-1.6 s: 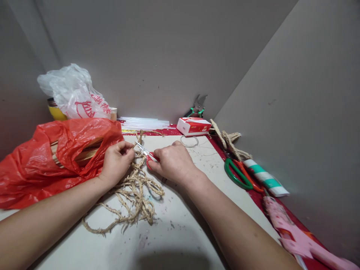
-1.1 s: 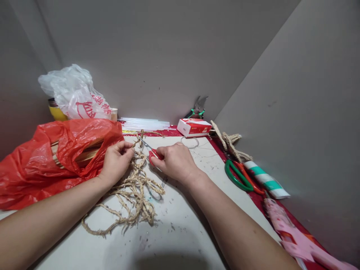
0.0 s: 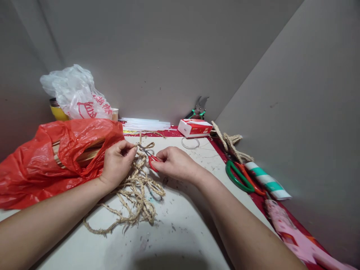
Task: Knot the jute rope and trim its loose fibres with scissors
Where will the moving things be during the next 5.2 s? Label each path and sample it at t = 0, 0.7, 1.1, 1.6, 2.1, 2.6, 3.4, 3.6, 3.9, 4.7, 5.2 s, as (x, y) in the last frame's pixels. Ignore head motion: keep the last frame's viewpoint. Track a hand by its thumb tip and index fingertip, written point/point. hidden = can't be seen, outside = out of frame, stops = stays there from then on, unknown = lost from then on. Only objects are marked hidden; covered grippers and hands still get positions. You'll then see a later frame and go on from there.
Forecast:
braided jute rope: (137, 189) (136, 187) (136, 187) (135, 188) (135, 188) (136, 188) (148, 200) (146, 201) (147, 148) (158, 222) (144, 192)
small red-handled scissors: (151, 157) (152, 150) (151, 152) (155, 149) (154, 152) (169, 137) (239, 98) (289, 84) (344, 91) (276, 90) (181, 135)
left hand: (136, 149)/(135, 152) (136, 147)/(133, 151) (139, 144)/(137, 149) (142, 146)/(145, 148) (139, 148)/(141, 145) (141, 148)/(144, 142) (157, 173)/(157, 164) (151, 170)/(147, 173) (97, 124)/(91, 140) (200, 153)/(202, 157) (159, 163)/(155, 160)
right hand: (152, 165)/(162, 172) (154, 158)/(166, 165) (154, 160)/(166, 166) (157, 157)/(168, 163) (157, 160)/(167, 165) (161, 138)/(164, 151) (241, 92)/(205, 103) (311, 71)/(250, 87) outside/(306, 84) (280, 82)/(228, 102) (179, 132)/(182, 143)

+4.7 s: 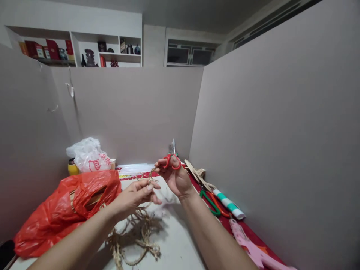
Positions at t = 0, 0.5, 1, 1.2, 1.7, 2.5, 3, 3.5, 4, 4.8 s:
small red-handled scissors: (173, 158) (158, 176) (166, 172) (160, 177) (147, 196) (148, 196) (147, 197) (150, 189) (150, 186) (151, 181)
left hand: (153, 185)/(159, 187) (145, 197)/(145, 196) (139, 193)/(136, 195) (137, 194)/(134, 195) (135, 194)/(134, 189) (137, 194)/(137, 190) (137, 194)/(136, 191) (136, 194)/(136, 189) (135, 193)/(138, 190) (143, 203)/(147, 198)
right hand: (172, 156)/(162, 162) (156, 174)/(161, 182) (162, 174)/(166, 176) (157, 179)/(162, 183) (151, 202)/(152, 199) (149, 201)/(155, 199) (148, 201)/(155, 201) (150, 195)/(156, 199) unknown

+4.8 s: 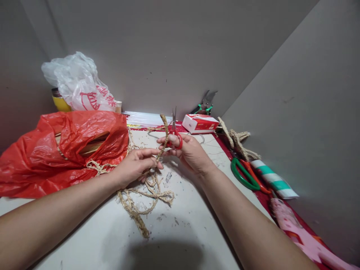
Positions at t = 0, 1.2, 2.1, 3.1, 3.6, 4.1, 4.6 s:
braided jute rope: (152, 184) (150, 180) (149, 177) stops
small red-handled scissors: (175, 135) (175, 137) (164, 152) (162, 153) (162, 150) (163, 150) (160, 154)
left hand: (158, 162)/(163, 156) (157, 152)/(156, 154) (150, 145)/(150, 149) (149, 147)/(147, 146) (149, 145)/(147, 145) (150, 145)/(149, 143) (150, 147)/(146, 148)
right hand: (168, 136)/(162, 142) (164, 140)/(164, 144) (167, 158)/(170, 155) (165, 159)/(171, 162) (166, 156)/(173, 162) (166, 157)/(175, 160) (163, 160)/(170, 157)

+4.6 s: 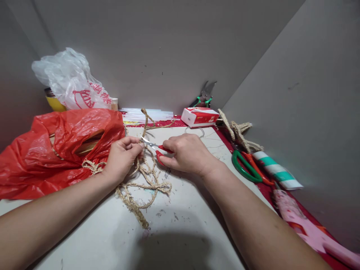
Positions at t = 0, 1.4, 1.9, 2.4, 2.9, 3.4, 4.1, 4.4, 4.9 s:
small red-handled scissors: (157, 150) (158, 148) (157, 149) (162, 143) (160, 145) (159, 145) (160, 145) (159, 147) (162, 145)
left hand: (146, 144)/(142, 145) (148, 143)/(144, 144) (148, 143)/(143, 144) (148, 140)/(149, 141) (150, 143)/(150, 142) (147, 142)/(148, 142) (146, 140)/(142, 142) (146, 140)/(143, 142) (148, 145)/(147, 139)
right hand: (160, 156)/(167, 153) (162, 155)/(169, 157) (161, 154)/(168, 158) (165, 149)/(174, 153) stops

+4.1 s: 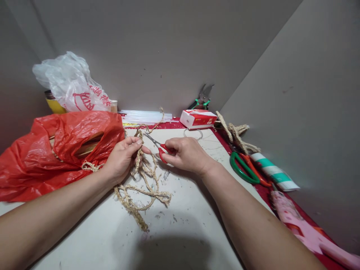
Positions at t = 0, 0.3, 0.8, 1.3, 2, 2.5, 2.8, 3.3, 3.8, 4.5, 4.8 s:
left hand: (146, 142)/(141, 144) (146, 142)/(142, 144) (147, 147)/(146, 141) (144, 147)/(146, 140) stops
right hand: (163, 155)/(172, 158) (162, 155)/(171, 157) (163, 154)/(173, 156) (162, 154)/(169, 154) (165, 154)/(169, 152) (167, 155)/(167, 150) (164, 156)/(165, 151) (164, 156)/(165, 151) (163, 157)/(164, 153) (161, 157)/(167, 157) (160, 158)/(166, 159)

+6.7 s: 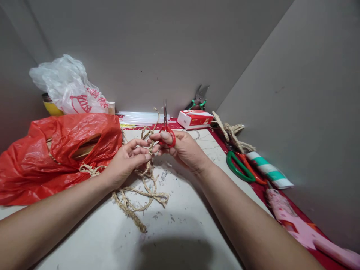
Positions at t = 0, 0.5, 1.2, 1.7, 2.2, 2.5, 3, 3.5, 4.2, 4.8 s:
small red-handled scissors: (166, 130) (177, 124) (154, 148) (154, 149) (153, 151) (153, 149) (157, 144) (155, 144) (154, 148) (162, 135)
left hand: (152, 157)/(147, 147) (152, 153)/(150, 154) (139, 143)/(138, 142) (141, 146)/(139, 143) (140, 146)/(138, 147) (139, 146)/(138, 144) (142, 145)/(139, 144) (141, 146)/(134, 145) (142, 152)/(139, 150) (150, 153)/(148, 150)
right hand: (160, 133)/(153, 143) (171, 124)/(158, 131) (156, 155)/(160, 154) (157, 155)/(161, 151) (156, 157)/(163, 158) (157, 154)/(164, 159) (159, 151)/(170, 157) (158, 152)/(168, 157) (158, 154)/(167, 156) (155, 134)/(161, 143)

